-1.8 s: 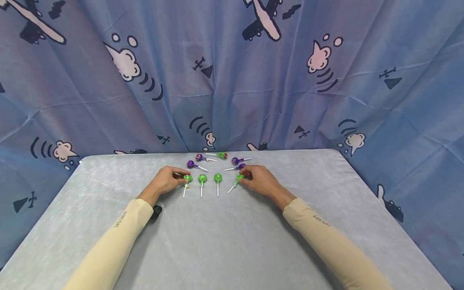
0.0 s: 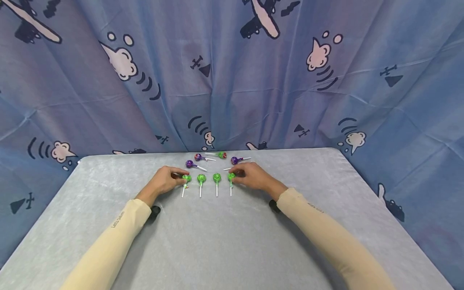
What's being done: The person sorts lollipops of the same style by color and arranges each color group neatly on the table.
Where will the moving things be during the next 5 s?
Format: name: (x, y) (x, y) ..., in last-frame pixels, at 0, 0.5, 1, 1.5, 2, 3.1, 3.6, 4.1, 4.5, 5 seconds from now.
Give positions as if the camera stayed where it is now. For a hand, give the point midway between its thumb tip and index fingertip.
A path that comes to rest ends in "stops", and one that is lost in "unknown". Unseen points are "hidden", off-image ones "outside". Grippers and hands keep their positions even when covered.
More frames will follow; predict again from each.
right hand: (238, 177) (238, 177) (237, 177) (236, 171) (232, 173) (230, 155) stops

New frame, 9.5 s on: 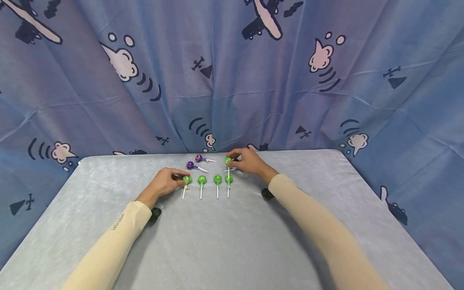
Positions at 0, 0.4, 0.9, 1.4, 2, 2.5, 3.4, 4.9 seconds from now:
green lollipop: (228, 164) (230, 165) (235, 170) (244, 173) (246, 180) (245, 181) stops
right hand: (234, 160) (236, 161) (240, 165) (249, 169) (252, 176) (251, 177) (249, 178) (251, 165)

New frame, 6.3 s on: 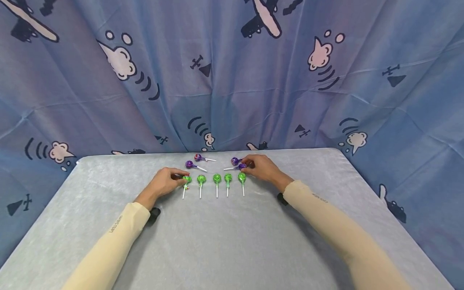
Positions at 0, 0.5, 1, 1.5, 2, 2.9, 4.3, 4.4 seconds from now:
purple lollipop: (239, 167) (238, 167) (239, 165) (239, 163) (232, 166) (212, 175) (191, 194) (191, 195)
right hand: (249, 167) (249, 167) (250, 165) (249, 162) (242, 165) (222, 174) (202, 192) (202, 193)

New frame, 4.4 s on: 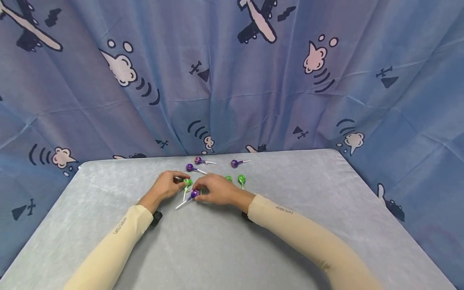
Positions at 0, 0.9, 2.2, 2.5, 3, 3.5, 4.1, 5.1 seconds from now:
purple lollipop: (191, 197) (192, 200) (191, 203) (185, 205) (183, 209) stops
right hand: (202, 195) (202, 197) (200, 199) (195, 201) (192, 204) (192, 204) (206, 187) (239, 163)

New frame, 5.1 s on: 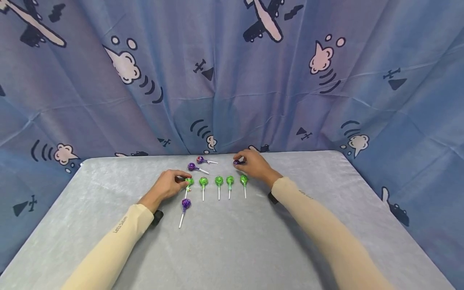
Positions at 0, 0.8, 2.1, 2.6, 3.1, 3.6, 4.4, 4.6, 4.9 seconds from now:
purple lollipop: (239, 163) (239, 164) (238, 166) (237, 166) (238, 166) (238, 167) (241, 166) (236, 170) (226, 178)
right hand: (242, 163) (243, 165) (243, 164) (243, 165) (243, 165) (244, 165) (246, 164) (241, 167) (231, 173)

